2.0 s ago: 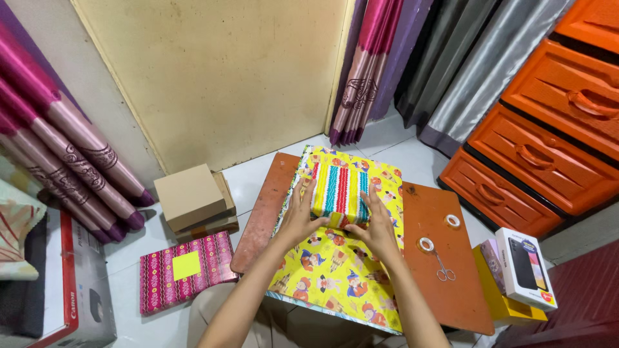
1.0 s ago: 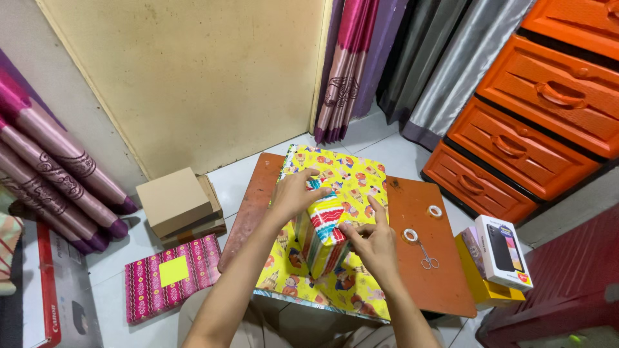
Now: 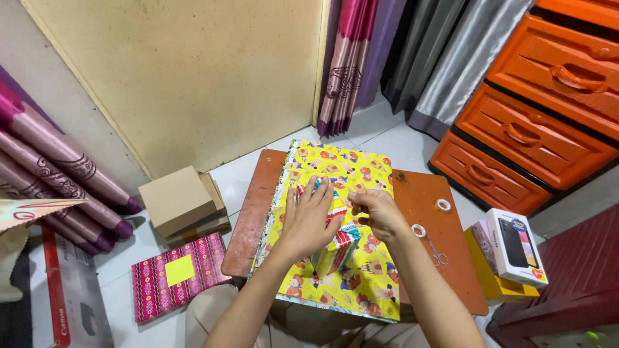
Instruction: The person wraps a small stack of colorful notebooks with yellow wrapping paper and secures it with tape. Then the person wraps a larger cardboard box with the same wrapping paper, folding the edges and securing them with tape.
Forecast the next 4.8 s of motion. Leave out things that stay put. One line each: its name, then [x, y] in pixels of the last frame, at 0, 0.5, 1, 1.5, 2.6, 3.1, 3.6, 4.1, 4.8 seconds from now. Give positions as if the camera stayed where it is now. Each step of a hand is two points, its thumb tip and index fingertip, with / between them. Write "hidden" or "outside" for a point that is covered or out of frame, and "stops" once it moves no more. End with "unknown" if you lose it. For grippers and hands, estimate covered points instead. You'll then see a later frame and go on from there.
left hand: [340, 219]/[328, 184] [340, 219]/[330, 189] [341, 216]/[328, 186] [340, 216]/[335, 196] [340, 216]/[331, 206] [338, 216]/[332, 202] [338, 215]/[331, 190] [341, 219]/[324, 185] [340, 215]/[299, 180]
right hand: [351, 194]/[353, 203] [349, 196]/[356, 205] [348, 196]/[351, 204] [348, 195]/[351, 204] [347, 199]/[350, 209] [346, 200]/[338, 202] [351, 193]/[344, 200] [340, 203]/[347, 211] [340, 190]/[341, 194]

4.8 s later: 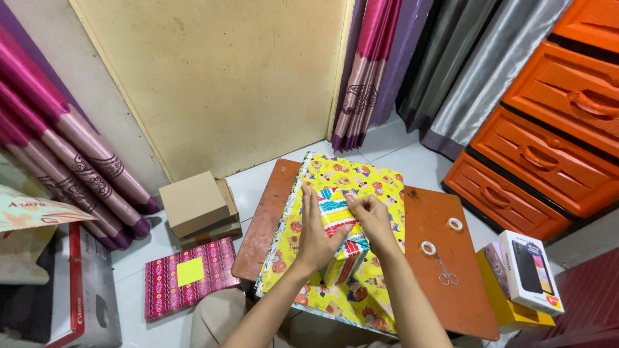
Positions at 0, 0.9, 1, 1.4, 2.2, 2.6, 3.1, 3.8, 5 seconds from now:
striped gift-wrapped box: [341, 237] [340, 234] [339, 235] [341, 235] [338, 229] [346, 226] [348, 226] [340, 220] [354, 235]
left hand: [350, 225]/[312, 188] [317, 188]/[326, 187] [314, 185]/[327, 189] [318, 197]/[317, 176] [340, 243]/[347, 227] [350, 234]/[353, 218] [352, 230]/[352, 218] [331, 212]/[333, 195] [333, 260]/[322, 218]
right hand: [352, 201]/[352, 206] [342, 186]/[338, 188] [343, 184]/[338, 188] [361, 222]/[361, 189] [350, 252]/[354, 236] [362, 239]/[362, 224] [358, 234]/[357, 220] [344, 229]/[356, 203] [367, 253]/[375, 228]

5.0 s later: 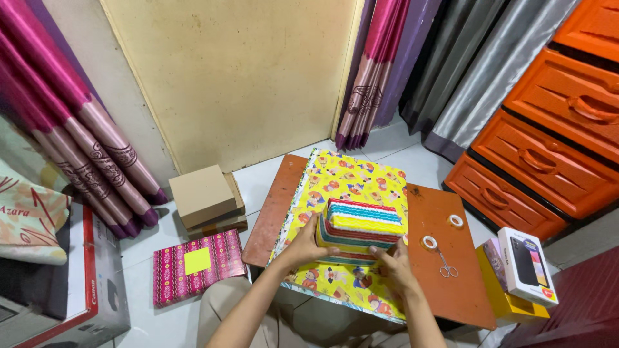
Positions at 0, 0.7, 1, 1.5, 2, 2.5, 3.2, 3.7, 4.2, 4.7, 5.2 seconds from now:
striped gift-wrapped box: [361, 230] [354, 233] [355, 233] [351, 231] [354, 229] [356, 229] [370, 225] [361, 231] [357, 232] [345, 215] [212, 211]
left hand: [341, 252]/[330, 213] [337, 239]/[339, 218] [337, 239]/[339, 226] [329, 233]/[319, 216] [326, 234]/[322, 228] [322, 225]/[324, 222] [363, 240]/[347, 195] [343, 244]/[319, 198] [348, 255]/[319, 216] [329, 228]/[300, 203] [186, 221]/[197, 218]
right hand: [373, 247]/[381, 225] [381, 239]/[381, 222] [384, 242]/[383, 226] [364, 241]/[368, 220] [333, 233]/[329, 218] [333, 231]/[330, 219] [373, 246]/[398, 209] [393, 245]/[396, 213] [359, 263]/[363, 248] [357, 238]/[367, 219] [247, 226]/[253, 212]

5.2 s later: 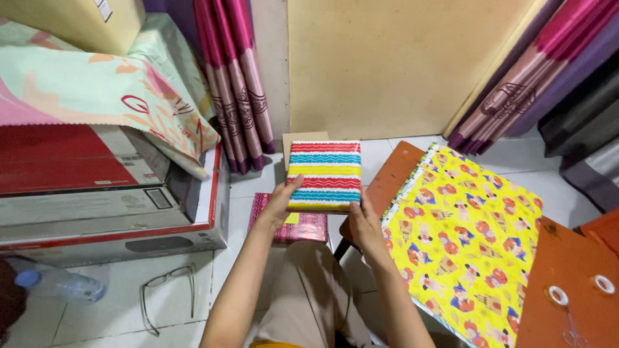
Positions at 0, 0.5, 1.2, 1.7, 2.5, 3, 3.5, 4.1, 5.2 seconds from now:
striped gift-wrapped box: [324, 176] [273, 190] [258, 187] [277, 202] [287, 205] stops
yellow sticky note pad: [292, 218] [294, 212] [295, 205] [324, 187] [290, 201] stops
left hand: [301, 177]/[308, 177] [257, 191]/[262, 194] [245, 190]/[248, 193] [264, 205]/[263, 206] [278, 210]/[266, 207] [273, 209]/[265, 206] [261, 203]/[255, 204] [282, 212]/[272, 194] [296, 194]/[284, 175]
right hand: [354, 202]/[360, 190] [317, 205]/[322, 203] [301, 208]/[304, 208] [333, 194]/[338, 190] [306, 202]/[312, 196] [307, 206]/[312, 198] [323, 204]/[328, 207] [296, 210]/[300, 196] [306, 197]/[326, 178]

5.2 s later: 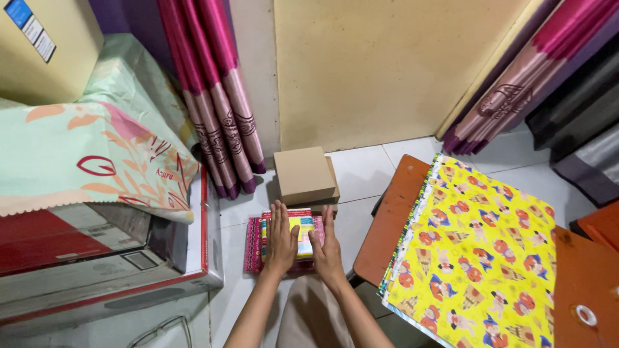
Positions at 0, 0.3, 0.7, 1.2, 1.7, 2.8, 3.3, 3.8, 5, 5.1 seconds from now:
yellow cartoon wrapping paper sheet: [481, 251] [481, 251] [481, 251] [473, 258] [475, 261] [473, 260] [480, 267] [510, 270] [490, 245] [493, 247]
left hand: [297, 225]/[281, 204] [354, 247]/[350, 224] [405, 323]/[413, 294] [428, 306]/[425, 301] [434, 275]/[416, 248] [424, 289]/[416, 247] [416, 286]/[412, 254] [388, 259]/[389, 228] outside/[563, 320] [540, 338]/[568, 311]
right hand: [311, 232]/[331, 207] [378, 264]/[383, 243] [435, 339]/[450, 308] [467, 341]/[470, 333] [480, 334]/[480, 330] [476, 327]/[474, 328] outside outside outside outside

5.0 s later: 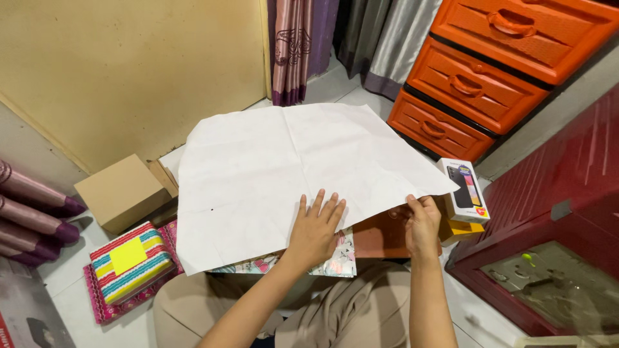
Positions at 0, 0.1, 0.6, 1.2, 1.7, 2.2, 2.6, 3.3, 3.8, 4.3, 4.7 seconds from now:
yellow cartoon wrapping paper sheet: [298, 174] [301, 174] [295, 157] [295, 180] [293, 190] stops
stack of phone box, lilac box and yellow box: [461, 197] [461, 197] [461, 197] [461, 197] [461, 197] [461, 197] [461, 197] [453, 205] [453, 203] [465, 197] [487, 162]
left hand: [337, 240]/[340, 202] [336, 223]/[341, 194] [323, 180]/[327, 161] [313, 231]/[324, 206] [314, 268]/[318, 233] [417, 212]/[410, 199] [438, 181]/[422, 172] [420, 182]/[438, 192] [425, 189]/[450, 198] [440, 179]/[468, 194] [460, 144]/[489, 157]
right hand: [411, 196]/[410, 196] [411, 198]/[412, 196] [370, 200]/[388, 186] [404, 197]/[409, 191] [431, 209]/[430, 196] [491, 248]/[504, 240] [479, 243]/[465, 246] [483, 235]/[457, 228] [475, 234]/[459, 225] [481, 233]/[466, 222] [510, 200]/[489, 188]

